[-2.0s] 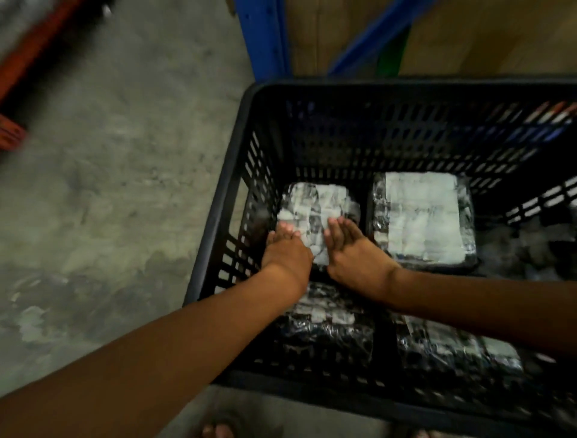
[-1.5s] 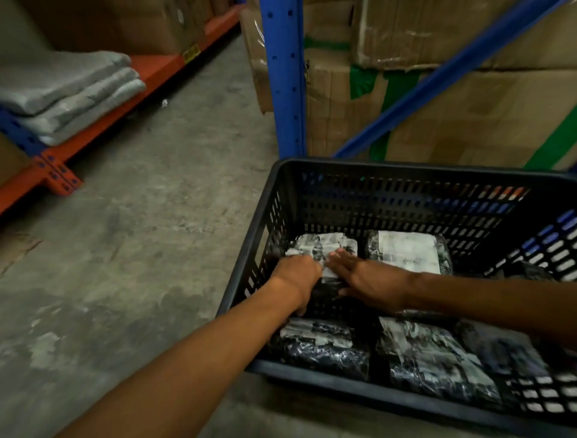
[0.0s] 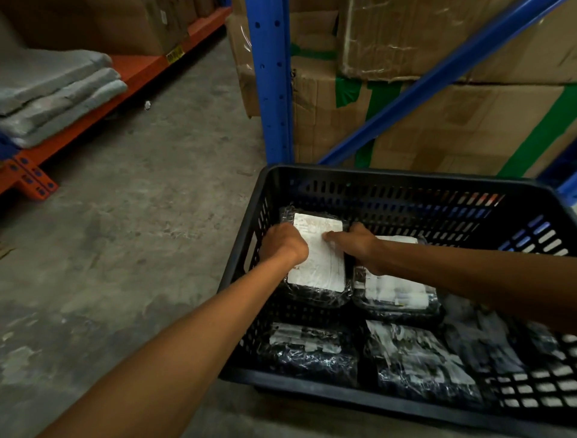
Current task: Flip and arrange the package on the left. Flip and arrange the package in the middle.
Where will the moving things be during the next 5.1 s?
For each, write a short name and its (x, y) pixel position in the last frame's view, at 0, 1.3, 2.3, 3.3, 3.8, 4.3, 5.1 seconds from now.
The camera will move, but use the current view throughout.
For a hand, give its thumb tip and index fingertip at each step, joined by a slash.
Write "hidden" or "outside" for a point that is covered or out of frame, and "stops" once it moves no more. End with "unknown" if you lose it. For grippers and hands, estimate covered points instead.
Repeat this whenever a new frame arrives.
black wrapped package with white label: (316, 256) (320, 276) (325, 304) (325, 304) (325, 304) (325, 304) hidden
black wrapped package with white label: (310, 352) (310, 352) (316, 353) (323, 253) (320, 256) (316, 266) (343, 281)
black wrapped package with white label: (395, 280) (395, 280) (395, 280) (395, 280) (395, 280) (395, 280) (391, 268)
left hand: (288, 245)/(289, 242) (294, 272)/(295, 267) (285, 363)/(278, 348) (302, 234)/(298, 234) (305, 255)/(281, 232) (298, 264)/(281, 236) (357, 294)/(368, 247)
right hand: (320, 233)/(343, 233) (326, 301)/(343, 275) (350, 366)/(330, 347) (332, 254)/(337, 235) (333, 247)/(347, 248) (327, 279)/(332, 252) (424, 293)/(419, 256)

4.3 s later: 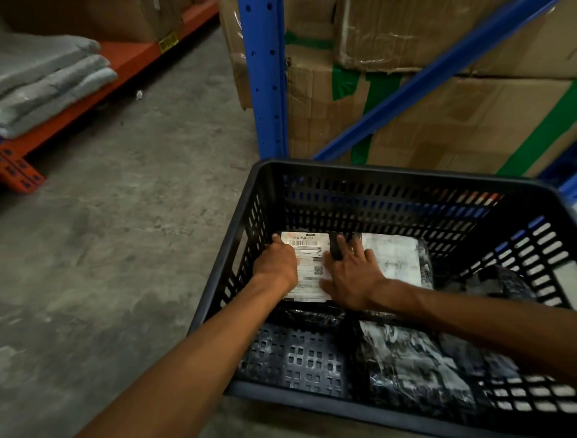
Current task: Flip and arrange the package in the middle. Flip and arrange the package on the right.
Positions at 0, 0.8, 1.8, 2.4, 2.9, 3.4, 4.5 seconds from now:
black wrapped package with white label: (307, 267) (333, 287) (333, 287) hidden hidden hidden hidden
black wrapped package with white label: (393, 269) (387, 269) (332, 238) (308, 259) stops
black wrapped package with white label: hidden hidden (401, 287) (401, 287) (401, 287) (403, 273) (424, 274)
left hand: (290, 263)/(273, 234) (350, 294)/(362, 246) (309, 217)/(304, 214) (350, 240)/(349, 214) (364, 313)/(374, 269) (382, 316)/(375, 259) (390, 271)/(374, 254)
right hand: (319, 280)/(325, 251) (419, 294)/(414, 256) (353, 206)/(349, 222) (375, 252)/(375, 222) (421, 304)/(407, 272) (414, 295)/(402, 268) (416, 271)/(423, 253)

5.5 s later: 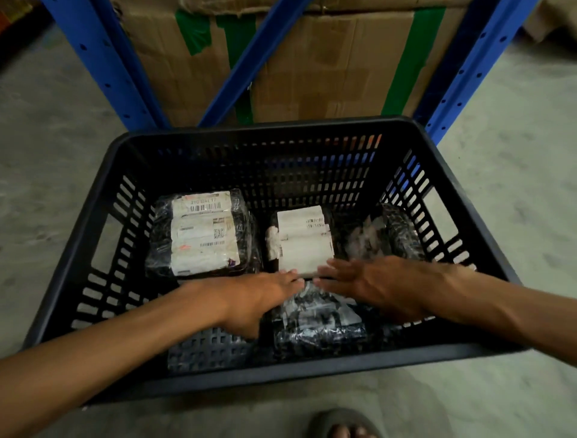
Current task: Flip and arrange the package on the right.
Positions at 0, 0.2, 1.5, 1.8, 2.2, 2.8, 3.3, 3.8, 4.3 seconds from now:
black wrapped package with white label: (317, 316) (318, 318) (309, 214) (304, 220) (287, 246) stops
black wrapped package with white label: (386, 244) (386, 244) (386, 244) (386, 244) (386, 244) (384, 256) (353, 207) (303, 195) (297, 205)
left hand: (256, 329)/(304, 272) (267, 347)/(298, 292) (283, 195)/(282, 203) (284, 224)/(258, 196) (353, 273)/(344, 240) (385, 300)/(366, 290) (309, 184)/(311, 194) (276, 178)/(270, 185) (281, 203)/(263, 181)
right hand: (370, 294)/(311, 275) (368, 307)/(318, 286) (319, 211)/(326, 200) (311, 218)/(340, 192) (365, 223)/(349, 205) (390, 268)/(367, 264) (377, 126)/(356, 145) (324, 185)/(330, 179) (314, 201)/(326, 192)

